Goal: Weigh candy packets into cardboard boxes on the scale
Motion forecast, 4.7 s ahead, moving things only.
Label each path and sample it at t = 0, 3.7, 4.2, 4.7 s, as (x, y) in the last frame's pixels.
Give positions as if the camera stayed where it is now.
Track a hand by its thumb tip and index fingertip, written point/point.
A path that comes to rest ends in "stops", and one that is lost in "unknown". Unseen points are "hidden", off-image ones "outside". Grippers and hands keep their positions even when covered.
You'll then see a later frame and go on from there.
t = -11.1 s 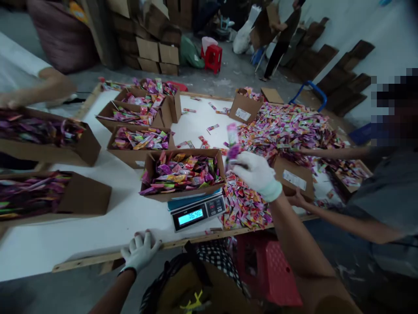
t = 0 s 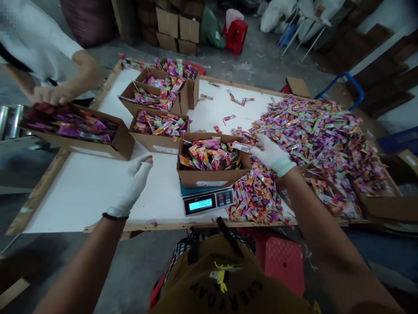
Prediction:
cardboard box of candy packets: (320, 195) (309, 210) (273, 196) (209, 171)
right hand: (249, 148)/(251, 140) (338, 217)/(336, 217) unknown

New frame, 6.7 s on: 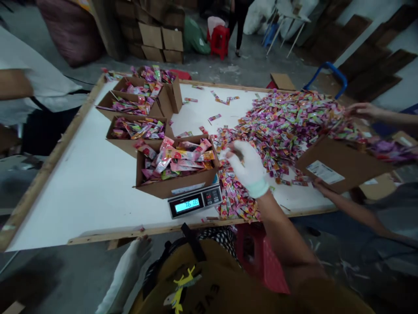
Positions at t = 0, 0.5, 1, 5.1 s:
right hand: (226, 155)/(224, 149) (233, 207)/(233, 208) (221, 161)/(220, 154) unknown

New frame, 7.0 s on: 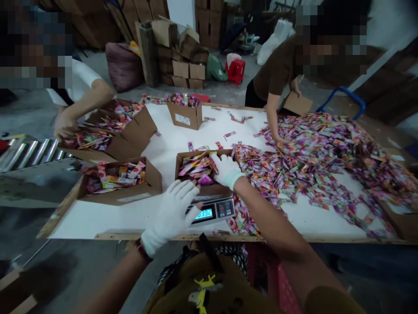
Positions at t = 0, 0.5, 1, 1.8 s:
handful of candy packets: (221, 163) (250, 159) hidden hidden
left hand: (197, 201)/(198, 190) (192, 197)/(195, 193) (150, 199)/(153, 195) (160, 204)/(164, 200)
right hand: (216, 175)/(212, 156) (253, 160)/(257, 143) unknown

